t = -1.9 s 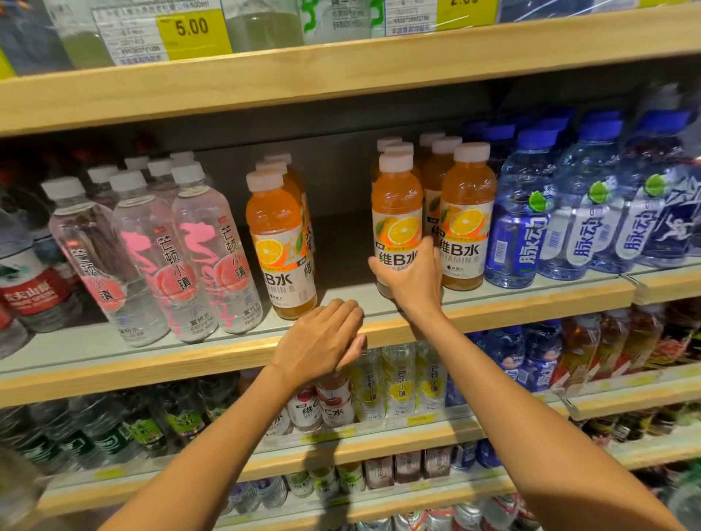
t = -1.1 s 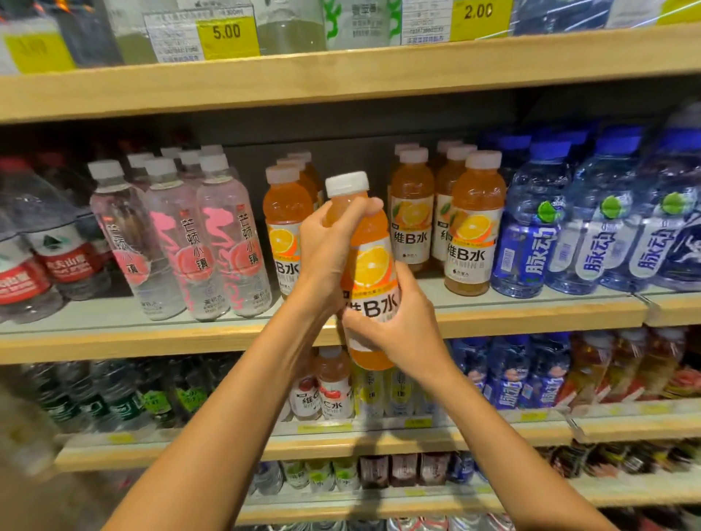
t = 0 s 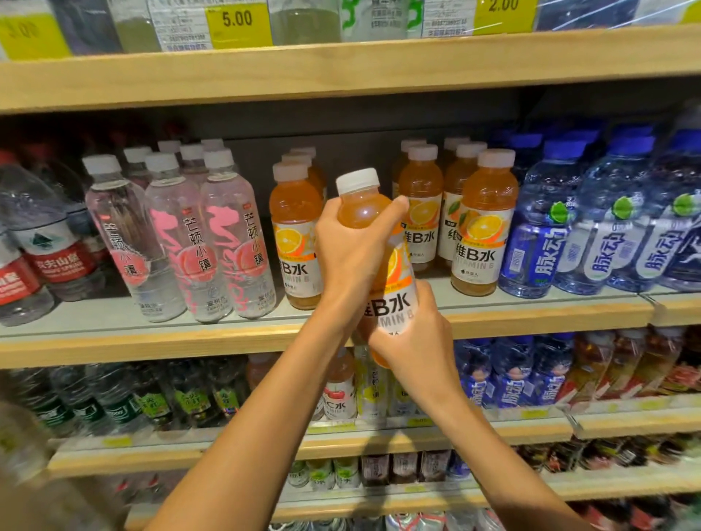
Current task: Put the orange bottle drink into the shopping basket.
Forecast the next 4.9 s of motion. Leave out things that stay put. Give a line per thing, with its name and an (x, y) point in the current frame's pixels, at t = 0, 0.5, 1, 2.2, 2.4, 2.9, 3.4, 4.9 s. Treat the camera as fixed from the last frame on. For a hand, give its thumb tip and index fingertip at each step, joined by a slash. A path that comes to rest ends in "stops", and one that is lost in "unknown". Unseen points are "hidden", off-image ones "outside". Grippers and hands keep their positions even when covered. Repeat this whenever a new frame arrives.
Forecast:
orange vitamin drink bottle: (380, 268) (386, 277) (393, 272) (395, 265) (392, 233) (352, 215) (342, 205) (345, 184)
left hand: (402, 201)/(376, 199) (388, 208)/(401, 195) (378, 195)/(380, 204) (370, 239)/(380, 257) (358, 307)/(358, 301) (359, 330)/(360, 308) (359, 328)/(360, 308) (391, 321)/(378, 304)
right hand: (356, 324)/(387, 295) (389, 306)/(338, 309) (376, 300)/(374, 288) (381, 311)/(386, 279) (376, 280)/(394, 249) (343, 259)/(349, 246) (332, 241)/(352, 222) (379, 249)/(396, 251)

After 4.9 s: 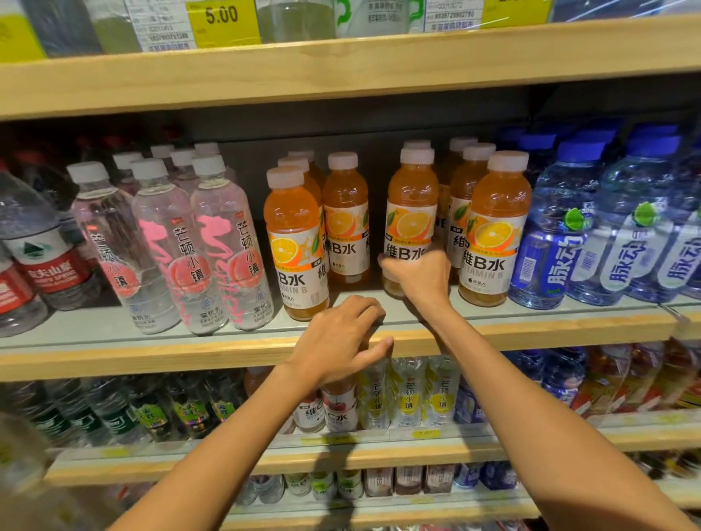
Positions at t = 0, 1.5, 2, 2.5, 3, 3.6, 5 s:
orange vitamin drink bottle: (411, 222) (396, 288) (378, 292) (395, 322) (415, 283) (434, 304) (321, 220)
left hand: (394, 335)/(380, 315) (362, 207)/(382, 227) (399, 223)/(383, 216) (393, 235)/(410, 225) (420, 204)/(399, 207) (401, 214)/(424, 213) (345, 348)/(348, 323)
right hand: (381, 257)/(399, 259) (381, 338)/(370, 316) (367, 343)/(380, 305) (373, 356)/(358, 325) (373, 344)/(409, 299) (372, 349)/(379, 296) (330, 272)/(336, 253)

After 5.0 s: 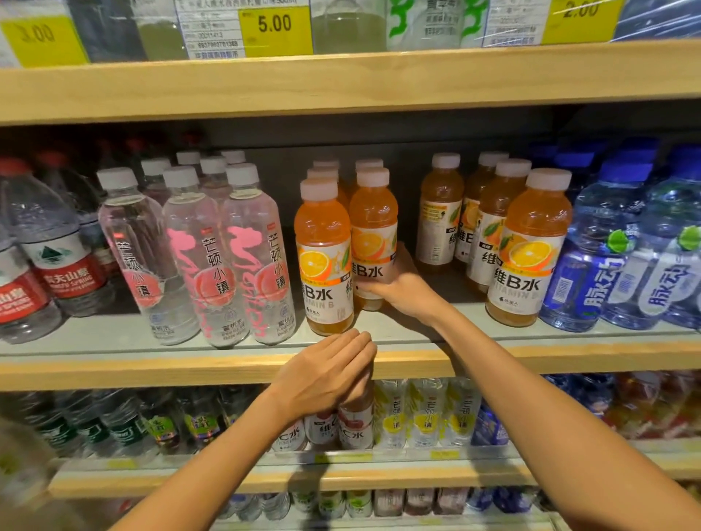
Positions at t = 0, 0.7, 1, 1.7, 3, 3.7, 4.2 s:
orange vitamin drink bottle: (372, 239) (393, 228) stops
orange vitamin drink bottle: (439, 212) (445, 211) (431, 211) (425, 215) (430, 276) (442, 288) (421, 285)
left hand: (370, 366)/(374, 340) (446, 361)/(428, 334) (444, 361)/(426, 334) (444, 362)/(424, 333) (450, 199)/(445, 197) (409, 213)/(420, 238) (439, 219)/(424, 215)
right hand: (355, 285)/(359, 265) (425, 249)/(459, 226) (415, 246)/(454, 229) (397, 253)/(428, 235) (455, 309)/(381, 301) (403, 329)/(416, 308) (418, 341)/(399, 313)

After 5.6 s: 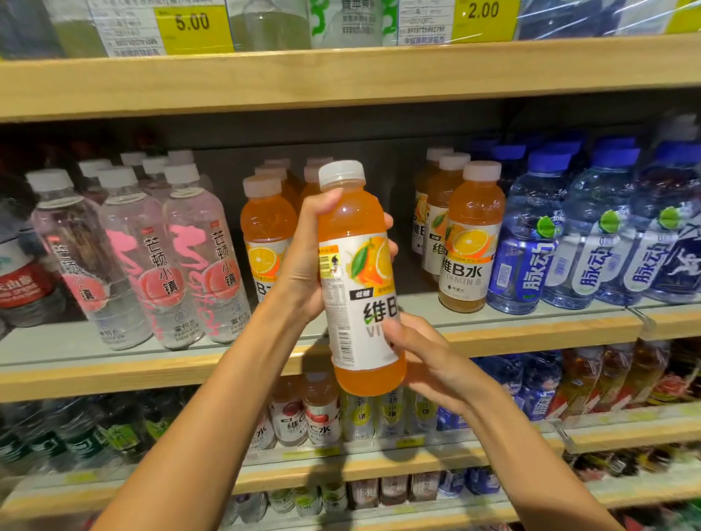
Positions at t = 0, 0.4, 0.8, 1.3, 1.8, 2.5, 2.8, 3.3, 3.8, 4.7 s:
orange vitamin drink bottle: (358, 279) (357, 290) (351, 263) (314, 250) (316, 249) (333, 248) stops
orange vitamin drink bottle: (471, 238) (471, 238) (471, 238) (471, 238) (471, 238) (471, 238) (462, 237) (447, 238) (453, 265) (388, 305)
left hand: (362, 192)/(383, 206) (360, 211)/(385, 226) (320, 340)/(319, 326) (318, 358)/(321, 333) (319, 355)/(322, 332) (422, 342)/(407, 329) (422, 342)/(406, 331) (420, 342)/(405, 330) (412, 261)/(416, 257) (390, 233)/(434, 229)
right hand: (372, 332)/(342, 316) (340, 347)/(345, 309) (334, 309)/(361, 274) (310, 295)/(338, 268) (311, 290)/(336, 266) (446, 294)/(493, 267) (440, 288)/(480, 269) (415, 274)/(460, 263) (412, 312)/(445, 274) (387, 351)/(339, 343)

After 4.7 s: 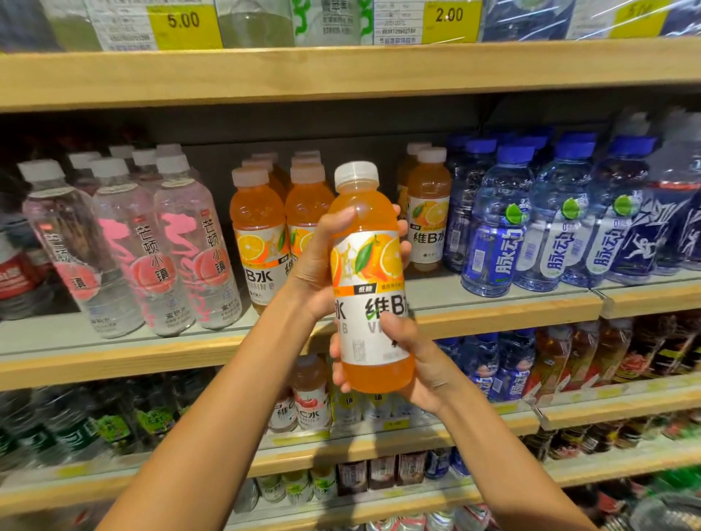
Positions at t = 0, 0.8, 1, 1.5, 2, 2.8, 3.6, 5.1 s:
orange vitamin drink bottle: (367, 278) (367, 264) (367, 266) (383, 265) (369, 271) (404, 242) (352, 211) (364, 200)
left hand: (368, 212)/(409, 213) (386, 207)/(371, 200) (373, 201)/(394, 184) (366, 202)/(368, 213) (393, 212)/(384, 212) (364, 295)/(364, 290) (365, 334)/(363, 312) (409, 325)/(397, 313)
right hand: (367, 320)/(325, 320) (375, 313)/(366, 285) (388, 295)/(336, 297) (378, 300)/(375, 286) (367, 311)/(366, 287) (380, 285)/(399, 251) (346, 258)/(346, 268) (393, 247)/(433, 233)

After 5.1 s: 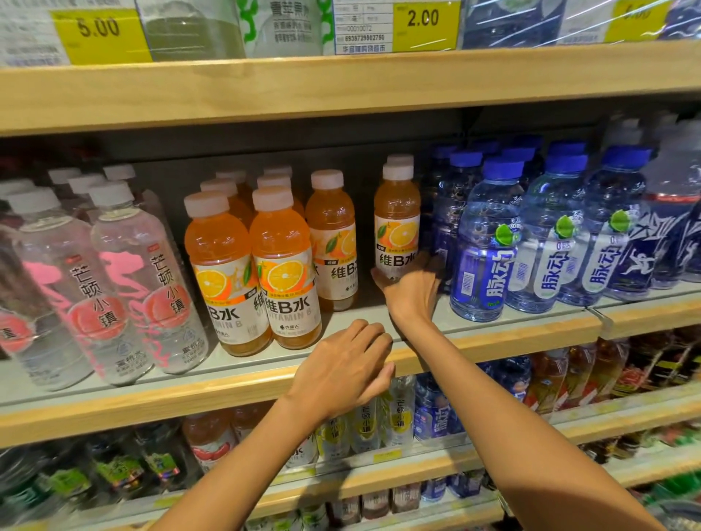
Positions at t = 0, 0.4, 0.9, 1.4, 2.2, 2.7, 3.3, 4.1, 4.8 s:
orange vitamin drink bottle: (396, 230) (396, 232) (399, 266) (334, 333) (356, 324) (334, 327) (355, 328) (348, 398) (368, 270)
left hand: (394, 360)/(382, 344) (394, 361)/(382, 345) (358, 259)/(364, 253) (373, 232)/(352, 222) (360, 227)/(353, 217) (369, 232)/(367, 214) (348, 231)/(340, 232) (357, 251)/(409, 239) (351, 359)/(351, 347)
right hand: (376, 268)/(419, 251) (371, 269)/(410, 250) (370, 310)/(403, 268) (344, 356)/(357, 307) (338, 353)/(365, 326) (378, 341)/(342, 317) (345, 344)/(362, 323) (338, 387)/(326, 346) (355, 296)/(376, 263)

